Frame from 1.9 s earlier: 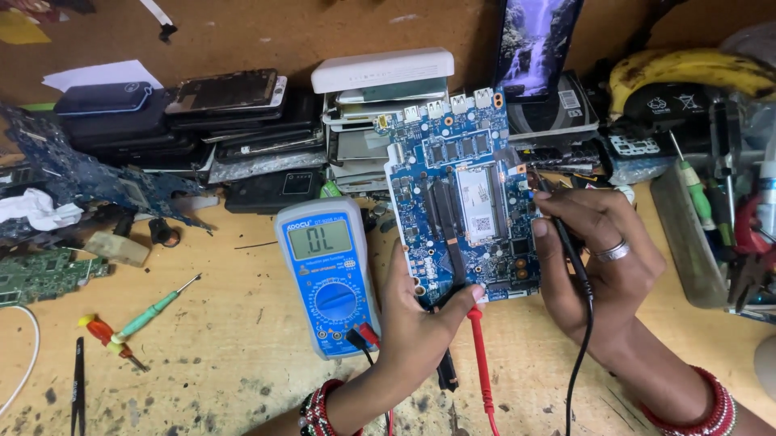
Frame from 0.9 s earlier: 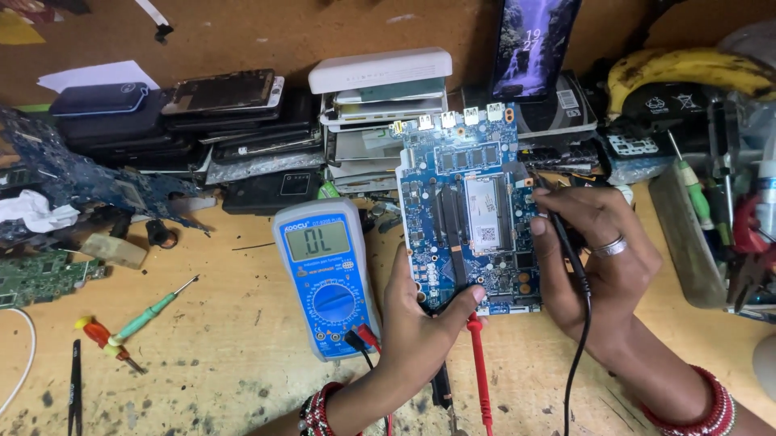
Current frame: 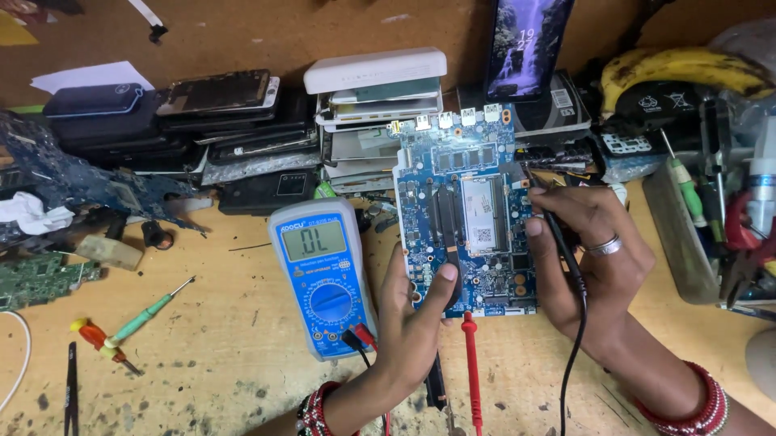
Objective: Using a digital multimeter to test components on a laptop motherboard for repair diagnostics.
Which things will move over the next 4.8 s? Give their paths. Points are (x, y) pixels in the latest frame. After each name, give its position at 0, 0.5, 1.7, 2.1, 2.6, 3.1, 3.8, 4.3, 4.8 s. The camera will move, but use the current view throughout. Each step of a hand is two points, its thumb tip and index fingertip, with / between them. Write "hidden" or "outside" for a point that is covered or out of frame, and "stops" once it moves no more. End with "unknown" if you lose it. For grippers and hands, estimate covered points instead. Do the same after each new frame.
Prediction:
red multimeter probe: (473, 368) (474, 370) (477, 360) (476, 362) (487, 358) (498, 355) (482, 361) stops
left hand: (444, 276)/(397, 247) (443, 270)/(426, 224) (444, 275)/(397, 247) (447, 273)/(402, 239) (445, 274)/(398, 245) (444, 274)/(397, 247) (449, 275)/(402, 243) stops

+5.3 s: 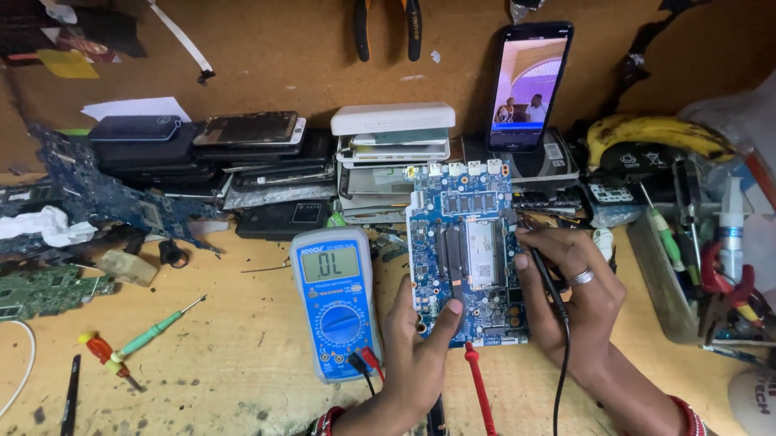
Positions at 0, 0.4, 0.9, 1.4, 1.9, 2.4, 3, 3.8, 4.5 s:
blue laptop motherboard: (468, 253) (470, 252) (473, 253) (478, 248) (477, 247) (472, 246) (472, 246) (470, 248) (446, 225)
black multimeter probe: (543, 272) (547, 274) (562, 273) (550, 213) hidden hidden hidden (587, 242) (560, 277)
red multimeter probe: (480, 389) (485, 391) (488, 395) (489, 394) (487, 390) (484, 388) (484, 389) (485, 388) (473, 374)
left hand: (453, 303)/(407, 272) (456, 306)/(412, 276) (454, 308)/(416, 272) (452, 315)/(414, 281) (452, 311)/(416, 275) (449, 307)/(410, 273) (451, 307)/(411, 273) (450, 302)/(410, 270) (431, 288)/(385, 255)
right hand: (522, 257)/(522, 236) (525, 255)/(526, 237) (546, 262)/(552, 224) (526, 178)/(545, 159) (533, 143)/(523, 117) (509, 160)/(514, 132) (506, 156)/(516, 109) (560, 213)/(559, 212) (531, 254)/(529, 229)

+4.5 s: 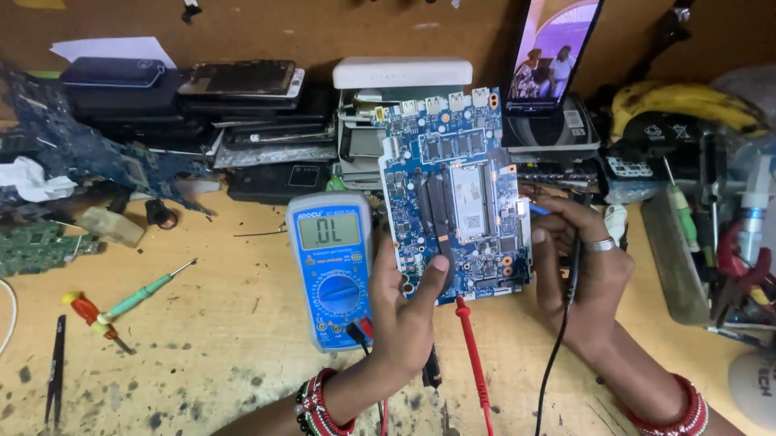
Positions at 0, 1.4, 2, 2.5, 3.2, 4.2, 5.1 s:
blue laptop motherboard: (452, 196) (437, 190) (436, 190) (443, 186) stops
black multimeter probe: (575, 257) (547, 318) (547, 313) (545, 313) (540, 310) (541, 308) (561, 306)
left hand: (434, 263)/(385, 226) (417, 260)/(372, 228) (420, 256)/(382, 209) (426, 260)/(387, 206) (427, 262)/(405, 213) (429, 264)/(392, 210) (428, 261)/(407, 214)
right hand: (545, 231)/(544, 204) (516, 289)/(527, 294) (519, 283)/(529, 289) (519, 281)/(528, 287) (508, 278)/(522, 283) (512, 278)/(519, 278) (529, 269)/(535, 270)

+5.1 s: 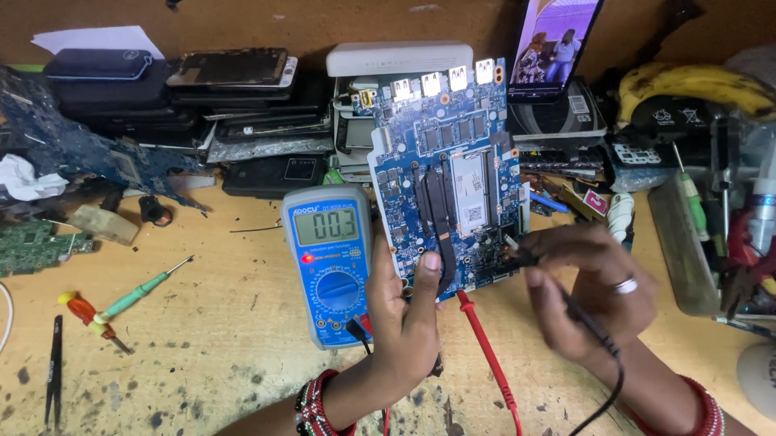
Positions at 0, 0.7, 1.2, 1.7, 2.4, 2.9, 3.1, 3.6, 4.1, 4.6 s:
black multimeter probe: (567, 300) (581, 262) (571, 263) (565, 262) (573, 262) (567, 264) (565, 262) (563, 262) (562, 260) (569, 261)
left hand: (429, 255)/(405, 206) (426, 252)/(385, 200) (426, 252)/(381, 200) (424, 253)/(393, 198) (427, 256)/(384, 207) (426, 254)/(383, 205) (424, 254)/(384, 201) (422, 252)/(396, 197) (420, 253)/(400, 197) (429, 254)/(397, 203)
right hand: (534, 262)/(540, 263) (535, 257)/(538, 250) (527, 258)/(526, 251) stops

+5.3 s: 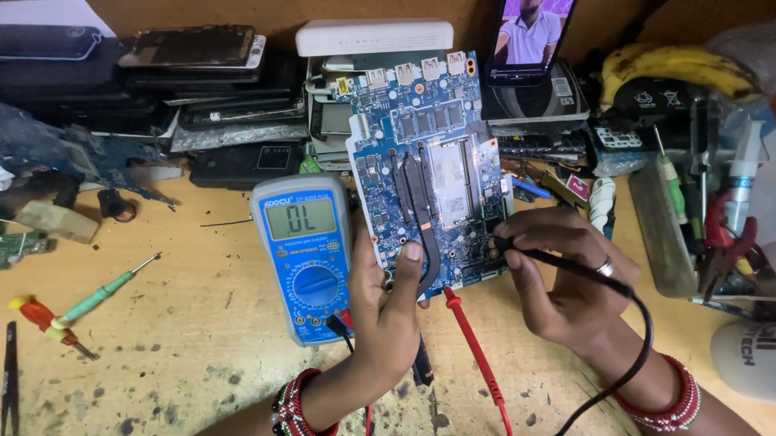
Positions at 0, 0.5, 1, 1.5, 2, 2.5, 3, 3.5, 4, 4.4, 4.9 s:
blue laptop motherboard: (427, 174) (425, 175) (419, 166) (422, 165) (430, 168) (435, 169) (436, 173) (435, 171) (424, 166) (399, 153) (401, 152)
black multimeter probe: (559, 263) (556, 272) (586, 224) (577, 229) (575, 239) (573, 242) (571, 243) (568, 246) (564, 256) (573, 226) (577, 239)
red multimeter probe: (475, 346) (473, 347) (464, 341) (466, 342) (470, 349) (470, 350) (470, 348) (470, 343) (465, 339) (453, 325) (456, 329)
left hand: (409, 253)/(363, 208) (409, 254)/(365, 206) (399, 245)/(352, 198) (406, 245)/(366, 194) (411, 251)/(370, 196) (413, 253)/(376, 195) (414, 252)/(376, 197) (411, 249)/(373, 200) (404, 242)/(366, 193) (386, 234)/(327, 201) (390, 233)/(346, 186)
right hand: (509, 249)/(519, 241) (515, 247)/(520, 246) (558, 190)/(568, 193) (551, 198)/(565, 200) (547, 212)/(567, 207) (549, 214)/(565, 209) (543, 217)/(559, 208) (547, 216)/(554, 208) (547, 216)/(540, 210) (547, 193)/(560, 190) (537, 217)/(554, 213)

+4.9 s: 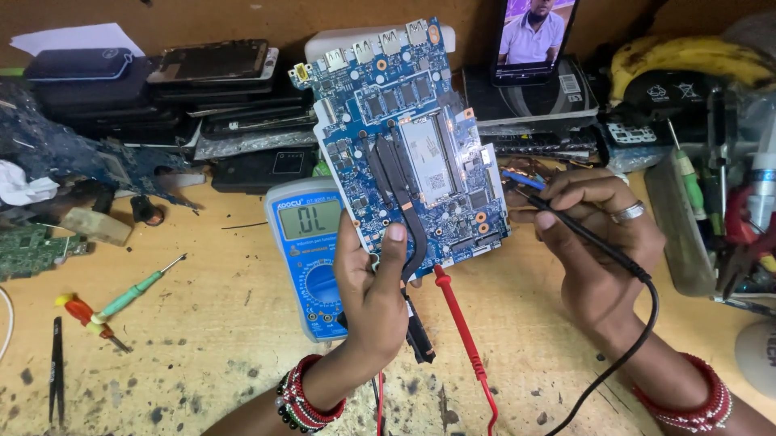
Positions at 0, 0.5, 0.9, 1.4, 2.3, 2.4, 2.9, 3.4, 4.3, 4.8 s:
black multimeter probe: (582, 234) (580, 255) (553, 270) (549, 272) (544, 271) (543, 270) (543, 272) (547, 273) (538, 263) (543, 275)
left hand: (395, 231)/(356, 186) (394, 234)/(342, 201) (393, 235)/(341, 205) (395, 235)/(343, 198) (394, 235)/(347, 198) (396, 235)/(349, 195) (396, 232)/(355, 185) (396, 234)/(350, 192) (383, 225)/(378, 181) (384, 230)/(365, 178)
right hand: (541, 213)/(558, 209) (541, 218)/(555, 223) (508, 242)/(526, 244) (504, 247)/(512, 248) (500, 247)/(508, 251) (500, 247)/(510, 251) (498, 247)/(508, 250) (500, 245)/(513, 250) (495, 245)/(503, 241) (491, 246)/(500, 247)

